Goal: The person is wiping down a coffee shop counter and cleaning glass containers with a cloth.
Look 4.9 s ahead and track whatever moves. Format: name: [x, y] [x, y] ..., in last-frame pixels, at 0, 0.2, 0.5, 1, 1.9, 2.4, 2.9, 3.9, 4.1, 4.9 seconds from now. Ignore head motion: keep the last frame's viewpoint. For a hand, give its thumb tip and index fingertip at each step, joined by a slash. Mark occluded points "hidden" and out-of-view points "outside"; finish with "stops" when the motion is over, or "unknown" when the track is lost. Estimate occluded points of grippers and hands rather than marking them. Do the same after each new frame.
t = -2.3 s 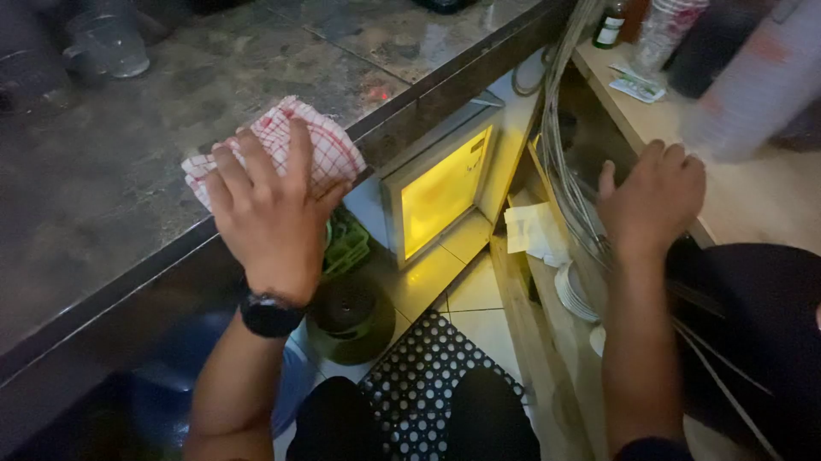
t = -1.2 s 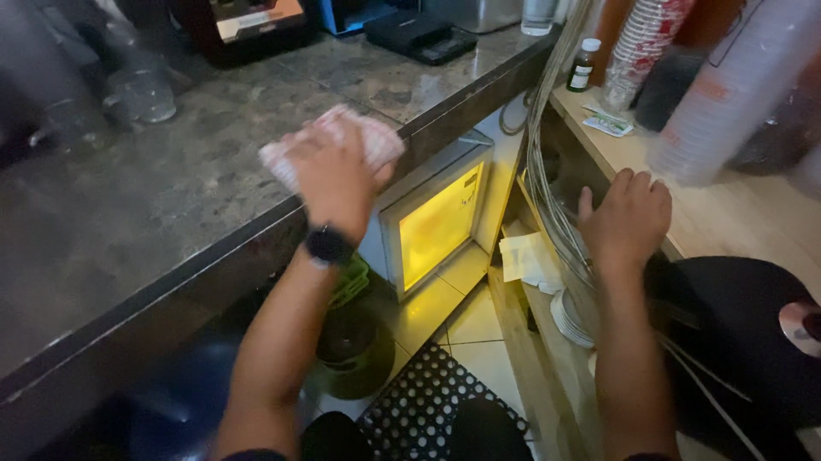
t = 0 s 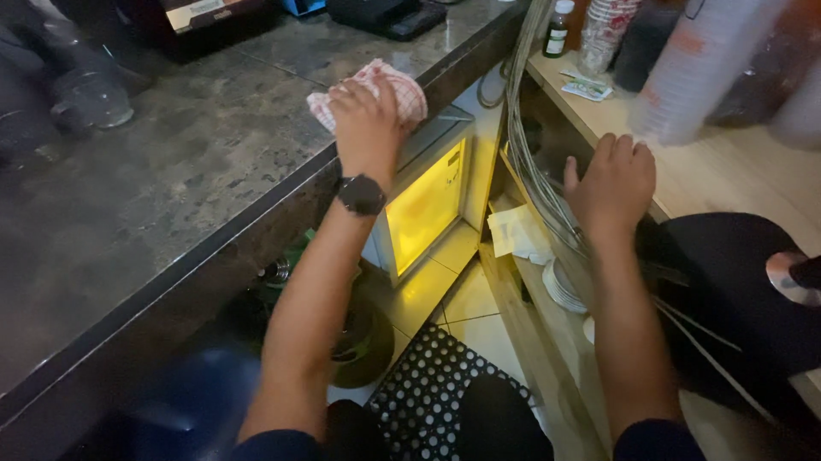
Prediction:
red and white checkered cloth: [368, 101] [323, 139] [283, 166] [350, 130] [333, 130] [319, 152] [277, 181] [280, 181] [273, 179] [297, 170]
left hand: [405, 119]/[372, 72] [375, 159]/[328, 109] [359, 180]/[278, 130] [369, 132]/[366, 100] [383, 153]/[345, 94] [365, 172]/[329, 111] [347, 205]/[277, 148] [352, 201]/[276, 152] [349, 181]/[260, 150] [352, 194]/[303, 136]
right hand: [576, 160]/[606, 148] [576, 163]/[608, 152] [576, 160]/[607, 153] [566, 174]/[602, 158] [576, 165]/[603, 158] [572, 175]/[610, 155] [570, 182]/[616, 156] [574, 188]/[613, 162] [573, 189]/[613, 162] [577, 190]/[624, 157]

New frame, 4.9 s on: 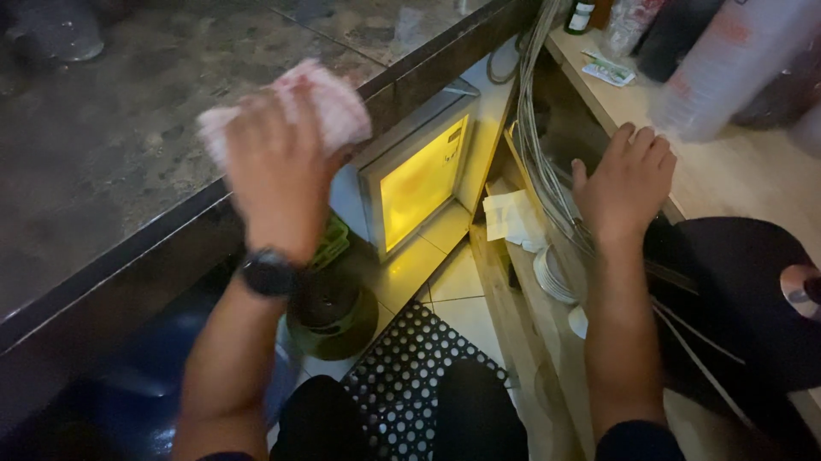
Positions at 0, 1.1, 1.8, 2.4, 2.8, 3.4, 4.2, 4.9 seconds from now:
red and white checkered cloth: [286, 118] [367, 76] [347, 104] [193, 289] [298, 198] [380, 51] [328, 109] [485, 94]
left hand: [346, 149]/[293, 78] [383, 87]/[373, 42] [386, 143]/[353, 65] [289, 324]/[193, 254] [349, 195]/[298, 176] [285, 171]/[242, 135] [291, 161]/[226, 125] [291, 157]/[249, 123]
right hand: [580, 161]/[632, 128] [486, 381]/[492, 382] outside [564, 432]/[555, 435] [392, 302]/[410, 268] [347, 90]/[369, 38] [308, 162]/[266, 125] [469, 108]/[483, 59]

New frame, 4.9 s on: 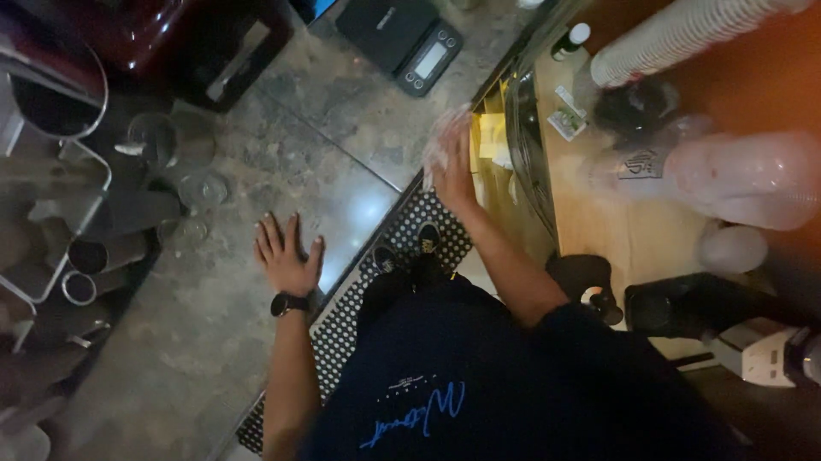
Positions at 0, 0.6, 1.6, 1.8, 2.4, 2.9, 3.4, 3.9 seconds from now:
red and white checkered cloth: [445, 149] [435, 170] [464, 74] [441, 84] [443, 85] [385, 138] [353, 217] [360, 216]
left hand: [323, 239]/[297, 214] [334, 225]/[307, 202] [347, 227]/[320, 207] [346, 227]/[319, 208] [345, 223]/[319, 206] [345, 225]/[314, 204] [352, 237]/[329, 217] [341, 253]/[331, 251]
right hand: [434, 153]/[446, 122] [433, 171]/[440, 148] [464, 85]/[470, 65] [414, 118]/[422, 97] [423, 109]/[423, 78] [368, 165]/[355, 137] [391, 202]/[391, 168] [380, 212]/[397, 182]

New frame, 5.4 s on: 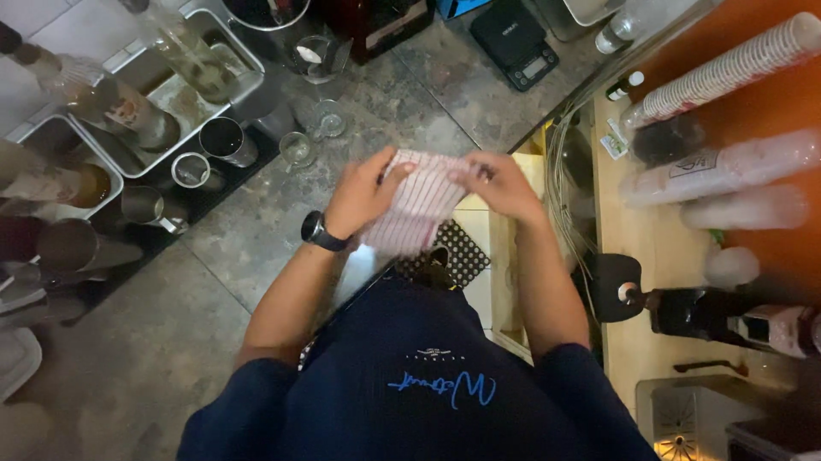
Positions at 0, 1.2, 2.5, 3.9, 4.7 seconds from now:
red and white checkered cloth: [413, 199] [409, 218] [403, 198] [414, 196] [451, 152]
left hand: [410, 168]/[396, 169] [433, 240]/[440, 212] [385, 201]/[380, 189] [381, 221]/[375, 186] [385, 216]/[367, 183]
right hand: [453, 180]/[456, 176] [442, 244]/[440, 247] [427, 216]/[436, 205] [387, 218]/[389, 178] [420, 169]/[434, 134]

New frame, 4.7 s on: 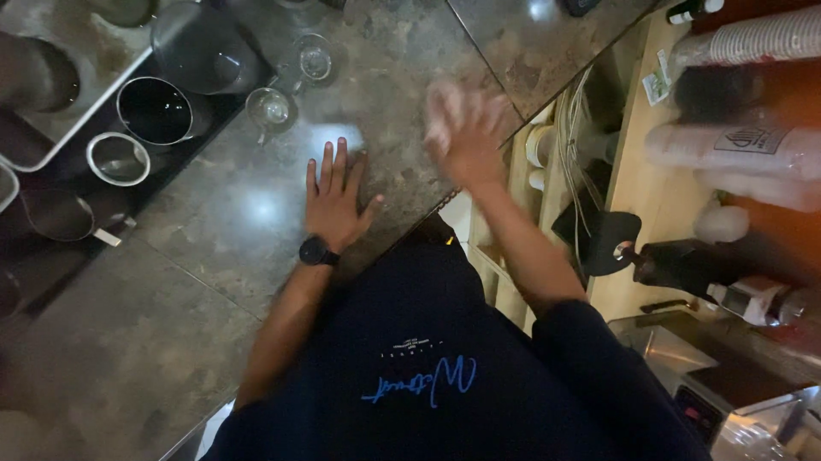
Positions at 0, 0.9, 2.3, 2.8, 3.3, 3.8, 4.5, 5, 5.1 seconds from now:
red and white checkered cloth: [464, 120] [430, 36] [496, 68] [500, 74] [468, 3] [511, 59] [501, 5] [535, 35] [528, 35]
left hand: [382, 196]/[362, 153] [382, 188]/[364, 149] [418, 131]/[396, 102] [430, 92]/[404, 60] [430, 86]/[410, 55] [432, 83]/[410, 51] [422, 91]/[408, 63] [419, 109]/[414, 96] [412, 128]/[403, 113]
right hand: [426, 138]/[445, 95] [385, 52]/[397, 5] [459, 91]/[475, 43] [471, 102]/[464, 62] [436, 34]/outside [479, 92]/[477, 49] [463, 34]/outside [499, 61]/[507, 19] [485, 59]/[497, 17]

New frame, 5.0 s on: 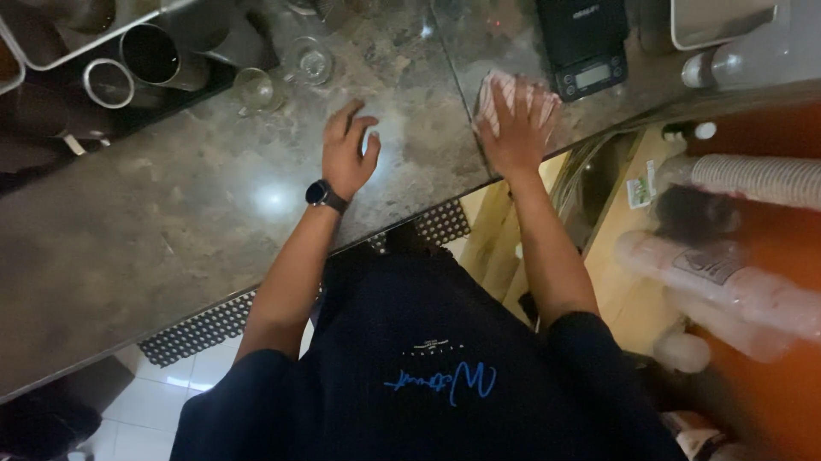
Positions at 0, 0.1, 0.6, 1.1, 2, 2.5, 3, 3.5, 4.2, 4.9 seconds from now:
red and white checkered cloth: [517, 109] [511, 106] [471, 133] [301, 171] [225, 167] [162, 171] [196, 195] [238, 192] [200, 207] [270, 212]
left hand: [375, 137]/[374, 123] [361, 152]/[355, 135] [273, 192]/[246, 166] [301, 199]/[290, 165] [274, 178]/[251, 138] [223, 181]/[192, 138] [242, 210]/[221, 172] [271, 217]/[261, 177] [235, 219]/[219, 183] [301, 230]/[291, 196]
right hand: [475, 120]/[495, 83] [463, 113]/[486, 78] [432, 123]/[461, 99] [386, 150]/[404, 124] [376, 155]/[399, 127] [373, 154]/[399, 126] [373, 144]/[398, 118] stops

